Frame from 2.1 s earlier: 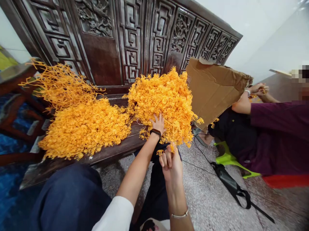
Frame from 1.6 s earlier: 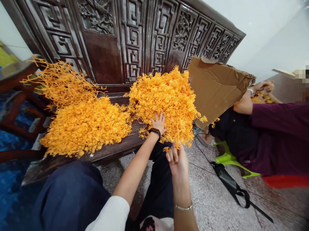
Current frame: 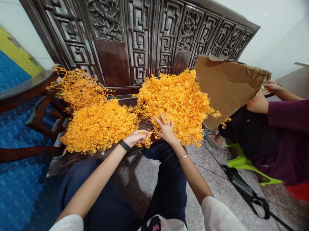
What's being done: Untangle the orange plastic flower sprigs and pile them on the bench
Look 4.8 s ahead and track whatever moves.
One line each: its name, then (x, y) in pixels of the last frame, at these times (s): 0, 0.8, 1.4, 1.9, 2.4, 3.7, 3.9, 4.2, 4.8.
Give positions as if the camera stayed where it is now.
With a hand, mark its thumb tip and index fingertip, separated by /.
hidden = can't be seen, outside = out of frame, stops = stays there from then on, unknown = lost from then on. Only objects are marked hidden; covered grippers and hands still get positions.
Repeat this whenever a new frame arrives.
orange plastic flower sprig: (146, 141) (140, 161) (102, 195) (79, 187) (89, 202) (83, 191) (59, 199) (64, 202) (56, 214)
left hand: (148, 138)/(149, 134) (140, 153)/(140, 154) (100, 195)/(100, 197) (73, 196)/(80, 192) (64, 157)/(67, 144) (71, 149)/(72, 139) (73, 148)/(73, 139) (75, 152)/(81, 139) (79, 148)/(85, 156)
right hand: (159, 130)/(154, 117) (160, 124)/(157, 113) (158, 122)/(158, 113) (159, 126)/(158, 116) (160, 130)/(157, 119) (92, 144)/(95, 131) (90, 140)/(90, 128) (87, 138)/(90, 136) (74, 148)/(80, 148)

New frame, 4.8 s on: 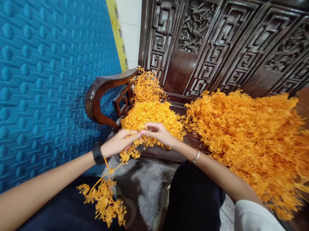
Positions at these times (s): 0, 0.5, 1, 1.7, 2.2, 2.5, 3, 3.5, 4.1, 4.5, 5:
orange plastic flower sprig: (109, 183) (121, 173) (128, 180) (132, 162) (135, 163) (132, 168) (130, 164) (132, 160) (132, 163) (134, 160) (123, 177)
left hand: (143, 134)/(141, 143) (146, 128)/(140, 138) (152, 146)/(149, 152) (145, 131)/(143, 140) (149, 130)/(144, 141) (151, 135)/(150, 145) (145, 129)/(148, 132) (144, 125)/(149, 122) (144, 125)/(143, 126) (144, 124)/(143, 126) (143, 127)/(148, 131)
right hand: (142, 132)/(143, 134) (150, 115)/(152, 118) (165, 113)/(167, 107) (151, 127)/(150, 130) (170, 107)/(168, 110) (171, 112)/(170, 112) (163, 113)/(164, 109) (141, 132)/(146, 131) (145, 122)/(148, 124) (151, 114)/(153, 117) (169, 111)/(172, 110)

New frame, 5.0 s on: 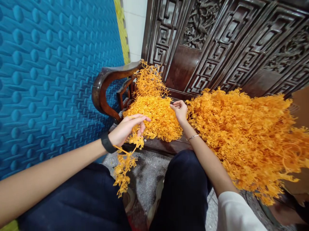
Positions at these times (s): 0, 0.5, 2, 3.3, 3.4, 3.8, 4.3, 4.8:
orange plastic flower sprig: (127, 160) (129, 145) (124, 150) (132, 150) (128, 150) (127, 149) (124, 144) (120, 153)
left hand: (146, 117)/(151, 121) (139, 111)/(142, 118) (137, 119)/(140, 123) (156, 136)/(155, 143) (155, 134)/(155, 141) (142, 120)/(144, 121) (143, 119)/(145, 122) (140, 126)/(142, 127)
right hand: (170, 105)/(173, 105) (155, 117)/(151, 117) (167, 107)/(167, 107) unknown

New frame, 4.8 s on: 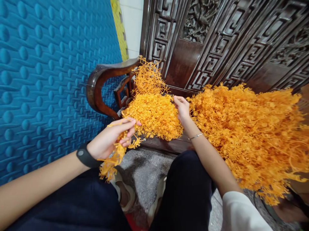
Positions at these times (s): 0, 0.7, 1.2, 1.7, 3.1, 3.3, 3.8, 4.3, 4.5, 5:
orange plastic flower sprig: (116, 154) (127, 145) (127, 144) (126, 139) (128, 142) (131, 144) (130, 144) (131, 140) stops
left hand: (137, 125)/(139, 127) (135, 117)/(143, 125) (140, 119)/(145, 124) (139, 124)/(140, 129) (133, 121)/(137, 125) (134, 121)/(139, 124) (135, 118)/(143, 125) (138, 118)/(142, 131) (138, 119)/(140, 131) (138, 117)/(139, 126)
right hand: (172, 97)/(174, 100) (136, 127)/(136, 128) (141, 126)/(141, 127) (139, 123)/(140, 122) (150, 107)/(153, 106) (153, 108)/(153, 107) (134, 131)/(134, 128) (138, 119)/(144, 119) (138, 117)/(145, 118) (142, 115)/(144, 116)

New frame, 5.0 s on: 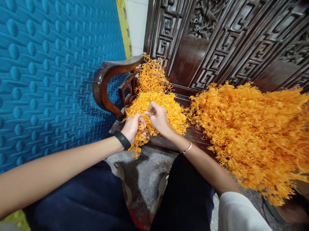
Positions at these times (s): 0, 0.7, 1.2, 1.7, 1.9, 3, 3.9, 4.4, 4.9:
orange plastic flower sprig: (138, 138) (134, 144) (133, 143) (131, 143) (131, 144) (136, 145) (133, 148) (133, 142) (134, 137)
left hand: (143, 115)/(145, 124) (135, 116)/(147, 122) (137, 118)/(148, 124) (144, 113)/(147, 127) (148, 117)/(148, 124) (139, 116)/(148, 122) (150, 136)/(150, 138) (146, 123)/(149, 130) (135, 109)/(144, 114)
right hand: (147, 113)/(149, 114) (162, 104)/(161, 103) (152, 111)/(153, 110) (143, 119)/(149, 121) (146, 115)/(152, 116) (148, 129)/(149, 125) (177, 96)/(180, 99) (165, 104)/(170, 99) (138, 134)/(147, 133)

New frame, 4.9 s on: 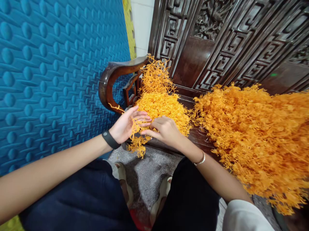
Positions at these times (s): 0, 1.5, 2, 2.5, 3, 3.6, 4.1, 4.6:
orange plastic flower sprig: (137, 137) (130, 145) (143, 147) (142, 137) (144, 140) (141, 155) (134, 143) (138, 136)
left hand: (138, 109)/(147, 114) (157, 126)/(153, 123) (154, 122)/(148, 123) (149, 117)/(146, 121) (149, 112)/(146, 114) (152, 121)/(151, 126) (150, 114)/(153, 121) (147, 111)/(155, 118)
right hand: (141, 133)/(150, 134) (153, 121)/(156, 115) (159, 116)/(160, 112) (153, 113)/(151, 116) (152, 108)/(147, 109) (165, 101)/(166, 98) (168, 101)/(164, 98) (159, 103)/(159, 105)

